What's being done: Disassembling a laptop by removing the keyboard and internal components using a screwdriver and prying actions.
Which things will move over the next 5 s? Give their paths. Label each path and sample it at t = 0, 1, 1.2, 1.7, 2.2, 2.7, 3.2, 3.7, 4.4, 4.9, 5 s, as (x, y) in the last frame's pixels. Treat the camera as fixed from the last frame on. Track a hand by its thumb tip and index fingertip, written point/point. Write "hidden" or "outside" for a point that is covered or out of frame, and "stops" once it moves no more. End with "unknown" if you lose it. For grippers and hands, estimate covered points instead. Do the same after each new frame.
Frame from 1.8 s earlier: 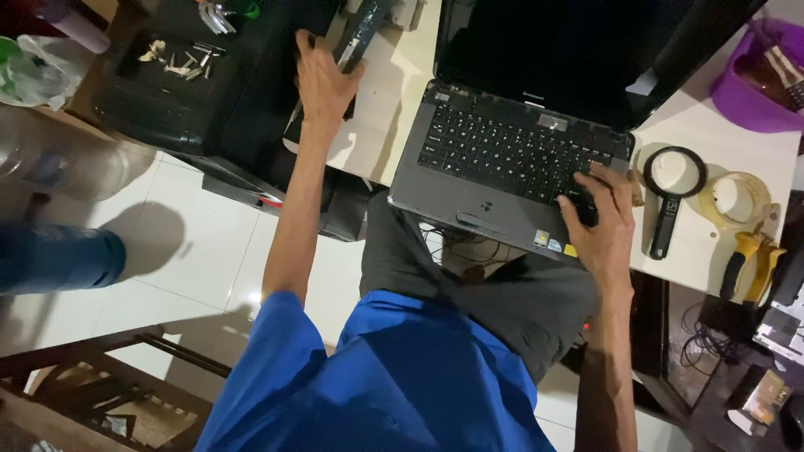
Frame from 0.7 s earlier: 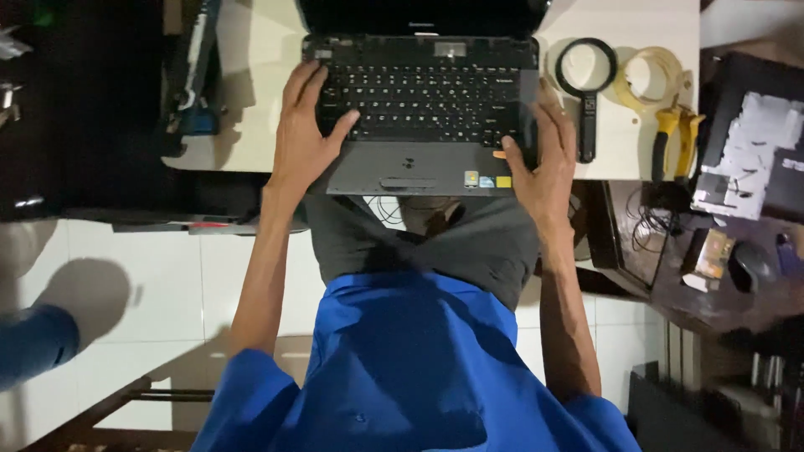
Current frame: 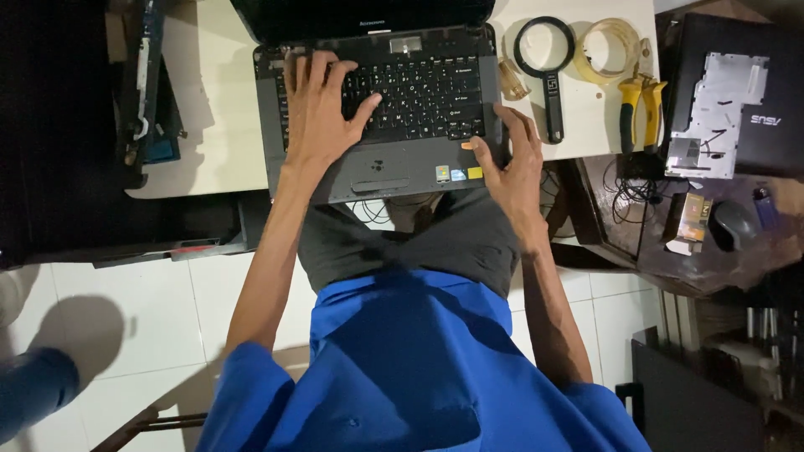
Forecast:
amber screwdriver handle: (510, 80) (510, 80) (510, 80) (510, 80) (510, 80) (510, 80) (510, 80) (517, 89) (529, 99) (522, 122) (511, 120)
screwdriver shaft with orange collar: hidden hidden hidden hidden hidden (548, 122) (549, 126) (565, 123) (570, 127) (536, 147) (526, 149)
left hand: (379, 93)/(353, 67) (431, 193)/(461, 150) (419, 189)/(445, 155) (416, 185)/(435, 154) (421, 184)/(438, 154) (497, 134)/(498, 98) (521, 107)/(524, 105) (508, 102)/(537, 77) (520, 109)/(545, 99) (532, 139)/(553, 118) (525, 139)/(540, 117)
right hand: (477, 138)/(494, 108) (499, 160)/(496, 123) (484, 170)/(491, 140) (483, 167)/(484, 143) (489, 173)/(490, 162) (589, 149)/(581, 150) (585, 152)/(575, 153) (598, 141)/(589, 137) (600, 136)/(590, 132) (538, 150)/(535, 149) (529, 155)/(524, 150)

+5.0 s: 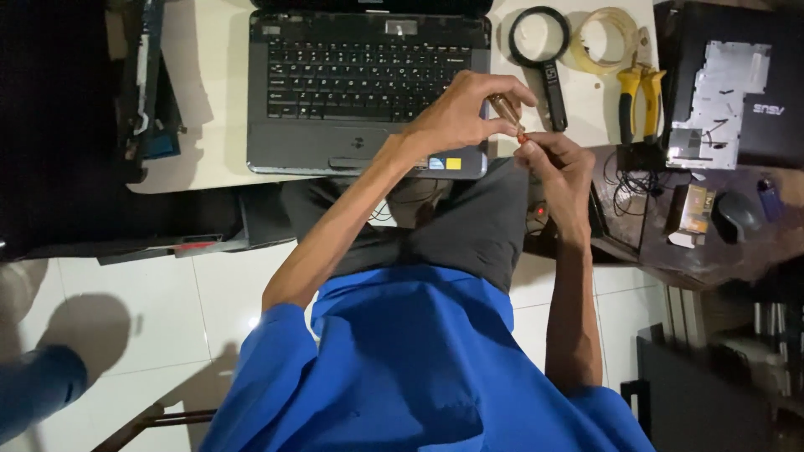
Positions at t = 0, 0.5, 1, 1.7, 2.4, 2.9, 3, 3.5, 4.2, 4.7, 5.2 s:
open Lenovo laptop: (368, 63) (368, 63) (368, 63) (370, 69) (366, 67) (358, 80) (360, 83) (380, 87) (381, 86) (373, 87) (373, 87)
amber screwdriver handle: (505, 109) (460, 116) (472, 84) (479, 79) (499, 94) (497, 92) (498, 90) (510, 73) (541, 46) (537, 4) (500, 18)
screwdriver shaft with orange collar: (521, 138) (479, 140) hidden hidden hidden hidden hidden hidden hidden (483, 37) (443, 27)
left hand: (520, 128)/(534, 105) (480, 143)/(478, 127) (409, 54)/(406, 31) outside outside (171, 19)/(158, 2) (181, 22)/(171, 13) (226, 14)/(233, 42) (239, 13)/outside (409, 27)/(417, 26) (406, 33)/(415, 21)
right hand: (524, 144)/(520, 139) (484, 149)/(479, 147) (485, 99)/(487, 112) (469, 91)/(489, 106) (483, 92)/(494, 100) (478, 92)/(490, 96) (479, 89)/(498, 107) (487, 90)/(498, 92) (531, 59)/(553, 21) (514, 15)/(497, 12) (465, 29)/(481, 4)

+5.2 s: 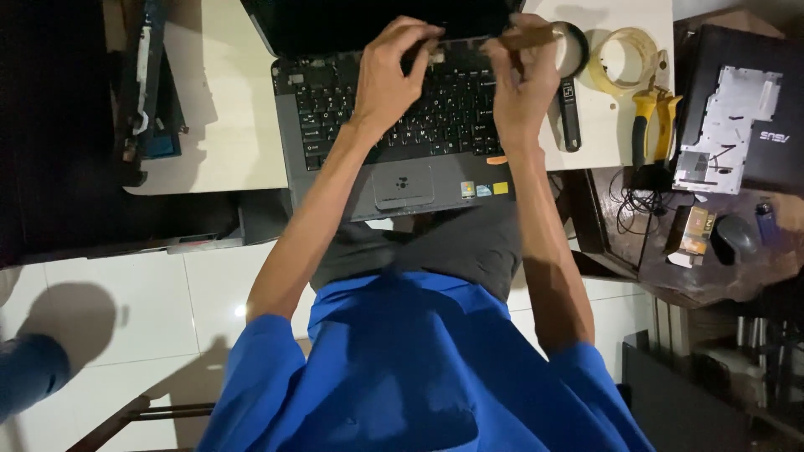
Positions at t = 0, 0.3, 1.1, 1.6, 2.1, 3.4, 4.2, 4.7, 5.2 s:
amber screwdriver handle: (533, 36) (509, 19) (490, 27) (490, 28) (480, 31) (483, 28) (481, 25) (473, 32) (474, 30)
left hand: (431, 43)/(441, 31) (441, 43)/(450, 40) (461, 60)/(460, 62) (461, 60)/(457, 63) (448, 58)/(452, 64) (452, 65)/(461, 68) (447, 63)/(452, 77) (448, 70)/(454, 68) (452, 65)/(460, 63)
right hand: (493, 43)/(515, 20) (474, 35)/(497, 10) (459, 48)/(479, 24) (461, 47)/(477, 31) (445, 51)/(473, 44) (459, 37)/(470, 24) (463, 40)/(474, 41) (456, 46)/(471, 30) (456, 49)/(472, 15)

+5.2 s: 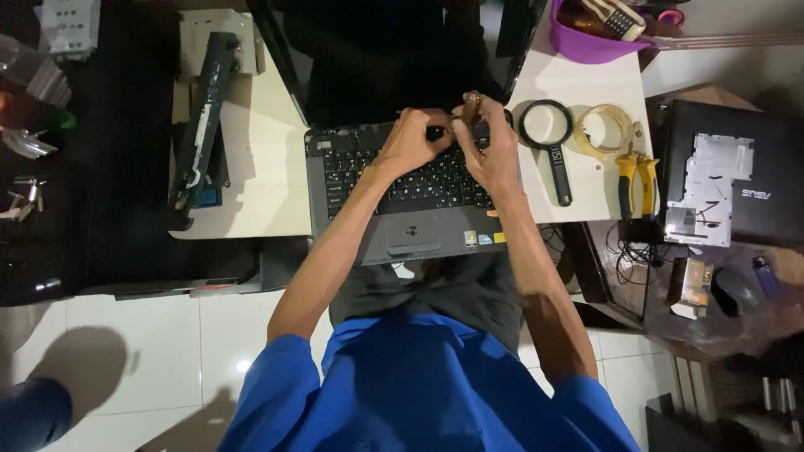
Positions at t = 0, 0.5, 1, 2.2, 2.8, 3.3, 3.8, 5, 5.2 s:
amber screwdriver handle: (471, 107) (471, 105) (475, 101) (474, 98) (477, 105) (477, 105) (474, 105) (482, 93) (485, 95)
right hand: (456, 120)/(469, 96) (462, 120)/(468, 89) (463, 116)/(476, 89) (469, 117)/(471, 92) (454, 118)/(466, 108) (454, 116)/(465, 101) (452, 118)/(462, 112) (469, 111)/(481, 83) (474, 112)/(477, 92)

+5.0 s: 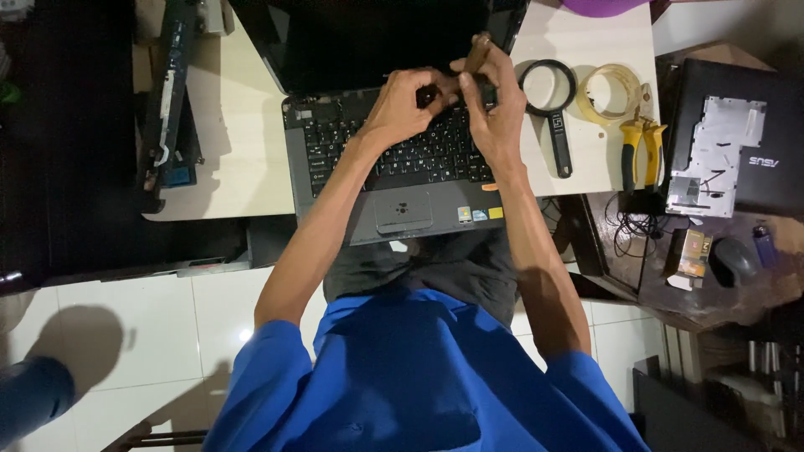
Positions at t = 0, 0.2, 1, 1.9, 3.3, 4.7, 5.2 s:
amber screwdriver handle: (477, 54) (480, 56) (479, 64) (481, 54) (502, 177) (305, 80) (303, 82)
screwdriver shaft with orange collar: hidden hidden hidden hidden (487, 137) (289, 116) (290, 118)
left hand: (449, 98)/(454, 101) (440, 98)/(458, 98) (453, 103)/(458, 103) (448, 97)/(453, 101) (552, 91)/(543, 94) (273, 119)/(285, 113) (285, 121)/(296, 117)
right hand: (462, 75)/(477, 41) (468, 76)/(472, 52) (457, 78)/(463, 66) (462, 74)/(476, 45) (479, 157)/(510, 160) (286, 104)/(290, 83) (286, 105)/(290, 84)

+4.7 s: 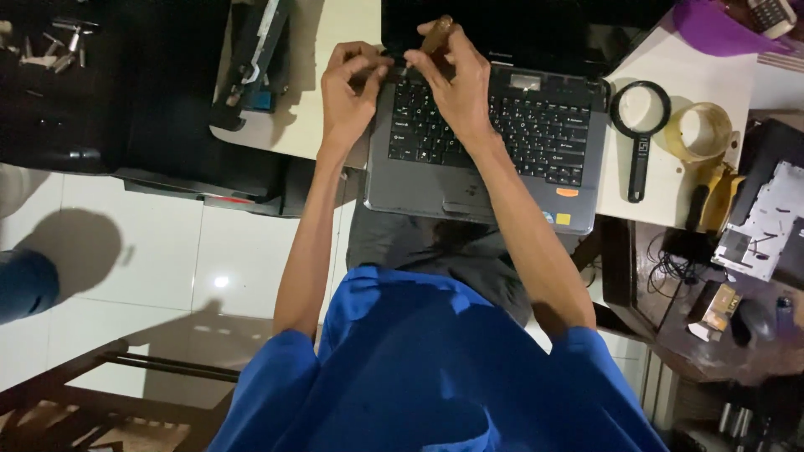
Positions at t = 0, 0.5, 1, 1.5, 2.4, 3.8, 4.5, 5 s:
amber screwdriver handle: (436, 35) (433, 37) (430, 41) (417, 43) (408, 44) (402, 40) (408, 37) (415, 36)
left hand: (378, 67)/(393, 65) (387, 73)/(399, 72) (402, 82)/(406, 78) (398, 79)/(397, 80) (394, 79)/(391, 92) (398, 70)/(400, 82) (403, 70)/(404, 82) (403, 70)/(408, 76)
right hand: (409, 55)/(420, 34) (407, 56)/(418, 36) (409, 58)/(425, 56) (395, 61)/(426, 63) (399, 58)/(406, 61) (399, 60)/(407, 51) (402, 60)/(415, 47) (404, 55)/(412, 32)

